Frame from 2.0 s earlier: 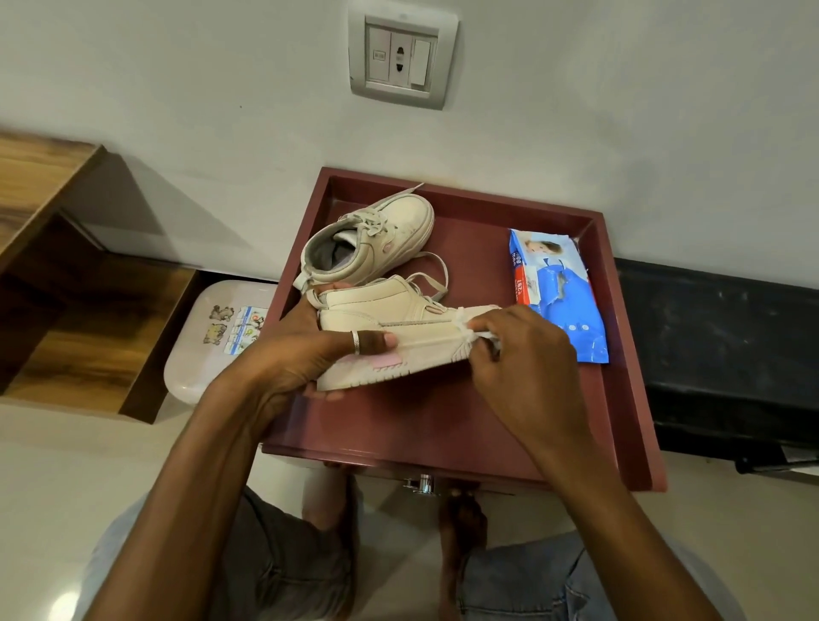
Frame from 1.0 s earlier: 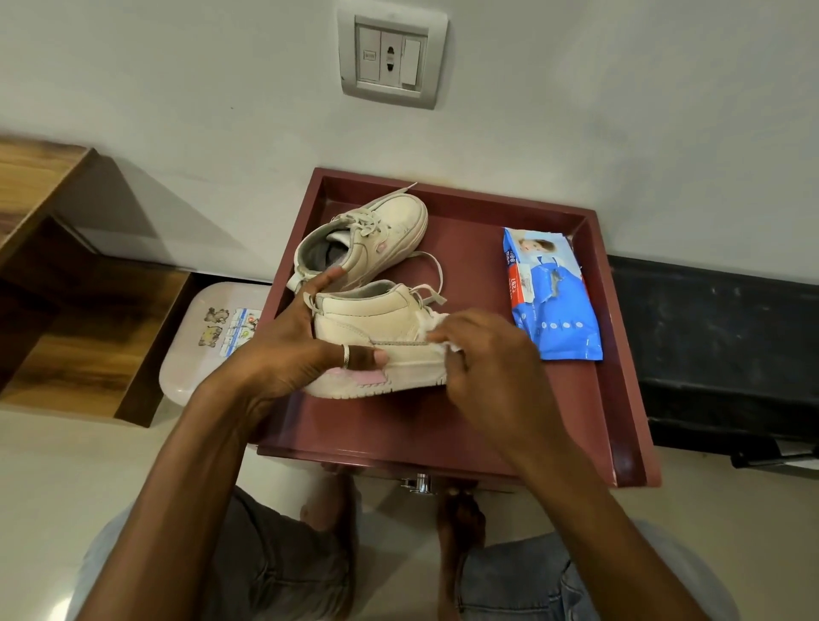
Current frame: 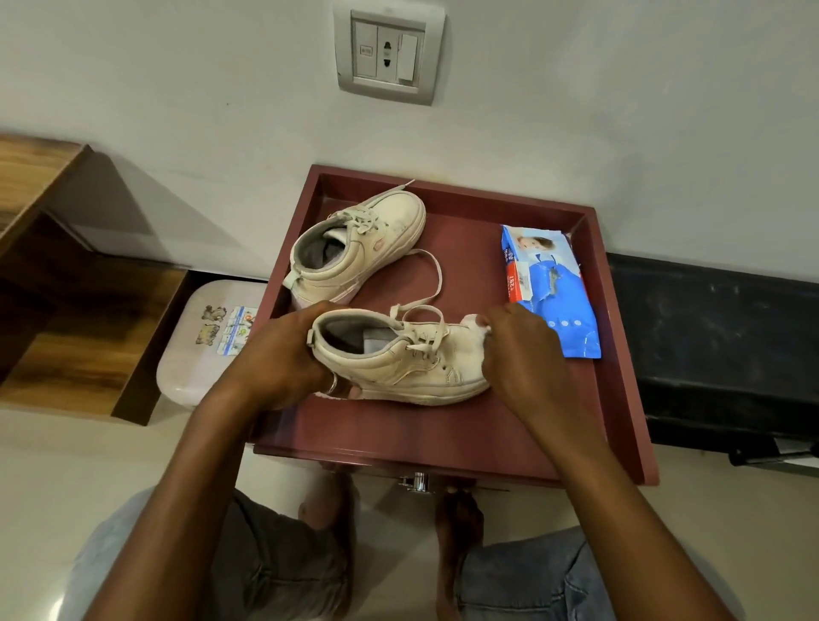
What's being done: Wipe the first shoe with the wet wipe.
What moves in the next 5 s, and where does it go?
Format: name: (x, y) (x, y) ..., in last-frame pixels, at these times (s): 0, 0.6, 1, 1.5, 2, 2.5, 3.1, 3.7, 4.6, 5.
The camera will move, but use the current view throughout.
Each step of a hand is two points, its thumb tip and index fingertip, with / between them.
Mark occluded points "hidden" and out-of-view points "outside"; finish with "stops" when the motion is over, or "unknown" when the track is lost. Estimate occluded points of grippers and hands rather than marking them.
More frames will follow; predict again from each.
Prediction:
cream sneaker with pink heel: (403, 359) (402, 360) (402, 361) (403, 356) (389, 325) (387, 334) (388, 330) (387, 335) (391, 346) (394, 352)
white wet wipe: (476, 325) (462, 320) (495, 341) (501, 350) (426, 346) (452, 324) (407, 368) (464, 347) (493, 350) (505, 330)
left hand: (350, 387)/(360, 318) (335, 390)/(352, 321) (334, 389)/(349, 322) (338, 383)/(348, 327) (365, 329)/(370, 310) (366, 335)/(375, 316) (375, 333)/(368, 320) (374, 336)/(371, 320) (370, 356)/(371, 328) (369, 363)/(369, 329)
right hand: (502, 341)/(484, 325) (480, 340)/(459, 329) (508, 354)/(496, 339) (517, 354)/(506, 342) (444, 358)/(430, 346) (474, 347)/(455, 336) (428, 371)/(407, 358) (473, 350)/(456, 346) (506, 347)/(486, 336) (512, 329)/(493, 321)

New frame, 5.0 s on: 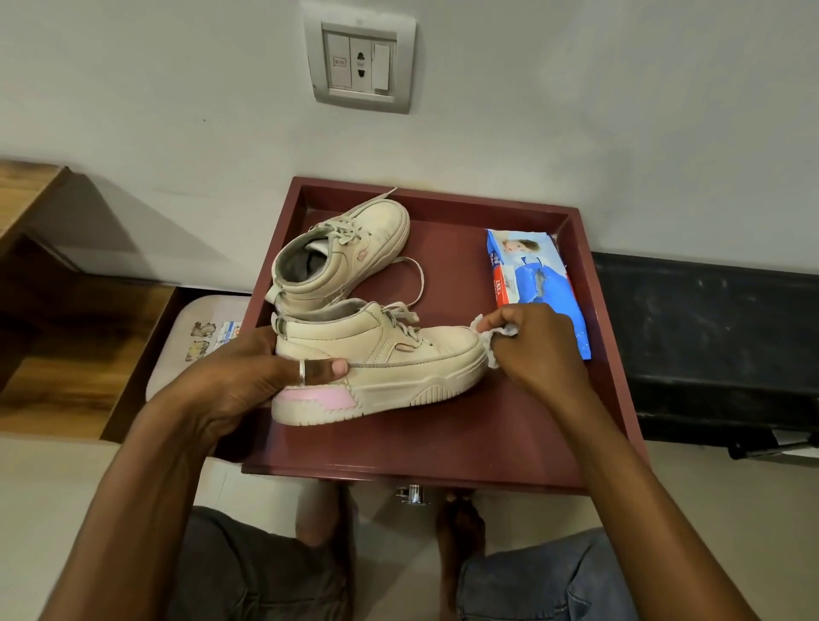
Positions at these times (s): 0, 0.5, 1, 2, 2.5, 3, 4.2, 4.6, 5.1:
cream sneaker with pink heel: (377, 364) (377, 368) (376, 364) (409, 296) (373, 327) (369, 290) (367, 328) (378, 321) (386, 329)
white wet wipe: (491, 335) (488, 350) (490, 362) (307, 325) (361, 266) (307, 303) (352, 278) (401, 279) (392, 265)
left hand: (352, 376)/(353, 341) (340, 386)/(355, 341) (346, 372)/(357, 335) (362, 355)/(346, 289) (400, 387)/(343, 271) (377, 368)/(318, 264) (400, 393)/(333, 265) (399, 383)/(332, 267) (402, 393)/(342, 278)
right hand: (499, 334)/(479, 327) (492, 345)/(476, 338) (495, 357)/(483, 354) (338, 343)/(303, 321) (403, 307)/(372, 276) (347, 334)/(330, 313) (389, 314)/(352, 284) (431, 300)/(393, 269) (421, 278)/(392, 259)

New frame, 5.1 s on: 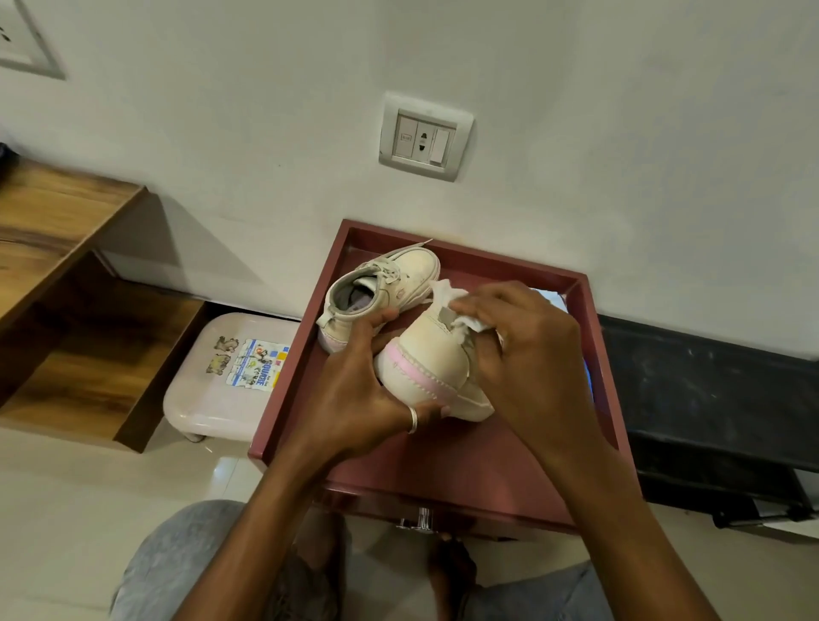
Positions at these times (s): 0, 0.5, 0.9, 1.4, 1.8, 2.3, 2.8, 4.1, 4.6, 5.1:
cream sneaker with pink heel: (435, 360) (434, 359) (435, 361) (436, 361) (435, 361) (437, 368) (439, 381) (431, 374) (470, 334) (530, 357)
white wet wipe: (456, 309) (487, 326) (476, 323) (463, 314) (475, 336) (480, 353) (492, 358) (460, 357) (528, 359) hidden
left hand: (444, 416)/(402, 314) (438, 413)/(390, 307) (441, 414)/(393, 307) (440, 412)/(394, 303) (440, 415)/(396, 305) (434, 416)/(418, 327) (417, 431)/(424, 336) (427, 419)/(420, 344) (411, 303)/(432, 301) (440, 336)/(426, 313)
right hand: (479, 322)/(455, 304) (504, 351)/(487, 337) (478, 336)/(476, 325) (483, 310)/(471, 299) (477, 336)/(476, 296) (490, 355)/(472, 324) (516, 366)/(499, 353) (468, 352)/(469, 348) (501, 333)/(489, 358) (583, 357)/(565, 347)

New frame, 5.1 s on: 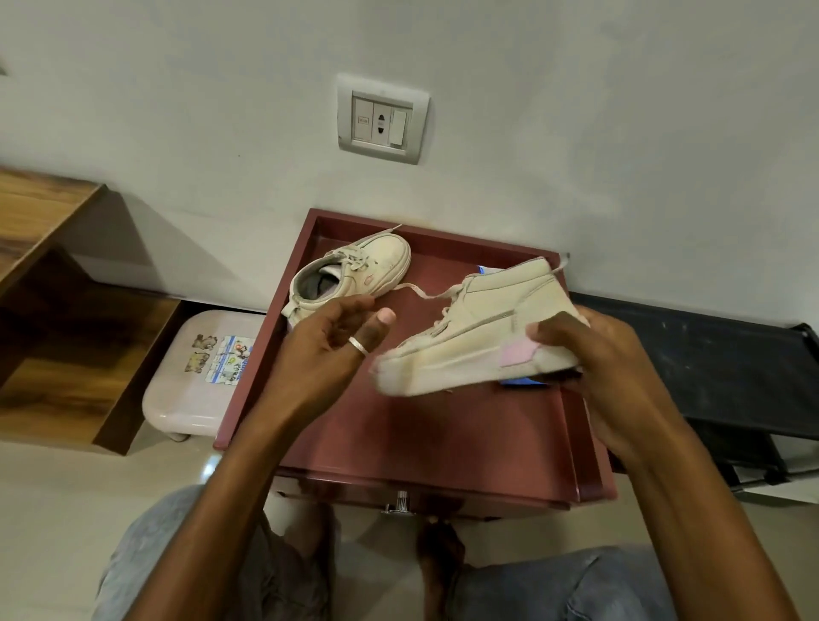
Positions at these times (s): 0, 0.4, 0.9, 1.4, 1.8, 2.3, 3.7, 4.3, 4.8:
cream sneaker with pink heel: (484, 333) (460, 334) (454, 350) (424, 385) (437, 379) (430, 383) (404, 376) (418, 370) (411, 379)
white wet wipe: hidden hidden hidden (559, 329) (351, 349) (338, 371) (422, 371) (372, 365) (383, 366)
left hand: (390, 316)/(383, 296) (383, 406)/(372, 336) (375, 404)/(368, 324) (379, 423)/(360, 335) (368, 425)/(362, 327) (345, 426)/(352, 325) (379, 407)/(337, 310) (374, 429)/(341, 318) (368, 427)/(341, 317)
right hand: (533, 330)/(518, 321) (541, 340)/(509, 313) (544, 317)/(520, 307) (556, 323)/(550, 326) (369, 370)/(344, 341) (354, 372)/(333, 365) (438, 371)/(422, 364) (386, 387)/(370, 381) (409, 394)/(382, 378)

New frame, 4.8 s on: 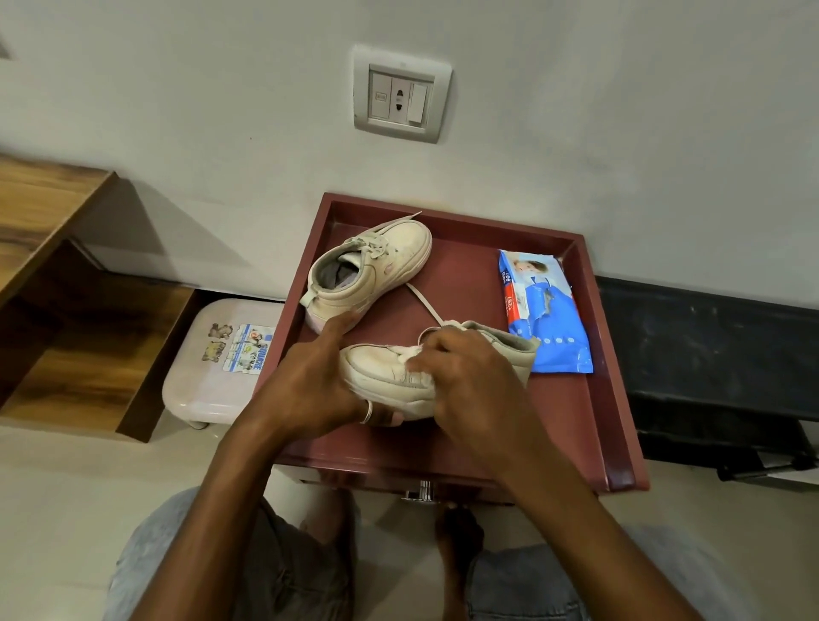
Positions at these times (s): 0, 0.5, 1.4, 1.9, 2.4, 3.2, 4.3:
cream sneaker with pink heel: (439, 370) (434, 374) (447, 372) (436, 379) (430, 388) stops
white wet wipe: (409, 357) (429, 367) (399, 354) (469, 361) (493, 374) (455, 372) (525, 376)
left hand: (396, 420)/(363, 306) (388, 423)/(361, 310) (387, 422)/(376, 364) (391, 431)/(379, 361) (386, 440)/(369, 354) (404, 432)/(395, 345) (410, 438)/(398, 343)
right hand: (437, 385)/(409, 369) (450, 390)/(425, 384) (418, 407)/(402, 386) (461, 361)/(479, 365) (484, 370)/(487, 358) (460, 376)/(456, 366) (520, 383)/(532, 373)

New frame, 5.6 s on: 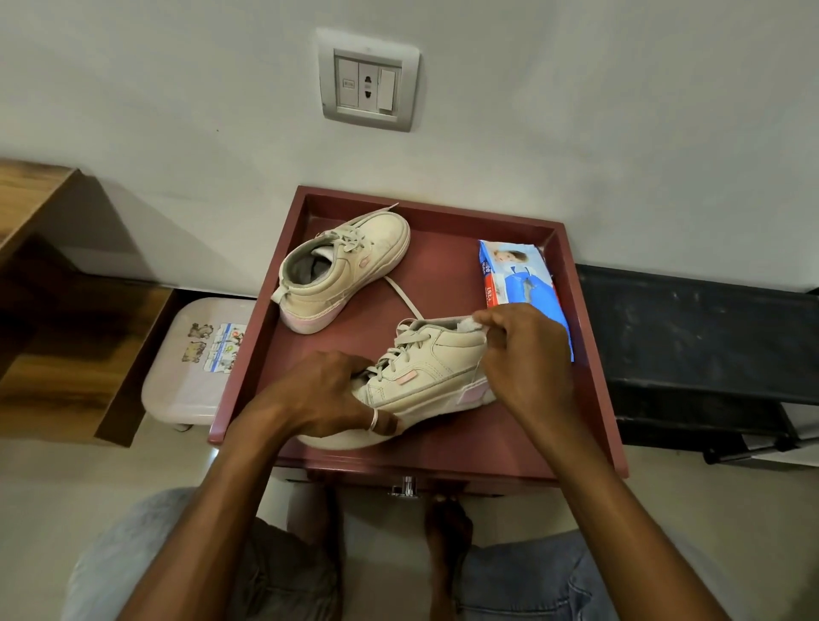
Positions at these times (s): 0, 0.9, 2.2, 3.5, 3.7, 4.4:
white wet wipe: (471, 325) (457, 366) (431, 343) (483, 320) (391, 342) hidden
left hand: (402, 423)/(388, 390) (405, 411)/(385, 356) (398, 411)/(367, 337) (403, 416)/(390, 371) (392, 417)/(383, 386) (401, 417)/(398, 378)
right hand: (496, 322)/(482, 307) (472, 355)/(465, 337) (450, 364)/(429, 349) (493, 338)/(485, 313) (411, 387)/(392, 357) (427, 393)/(406, 388)

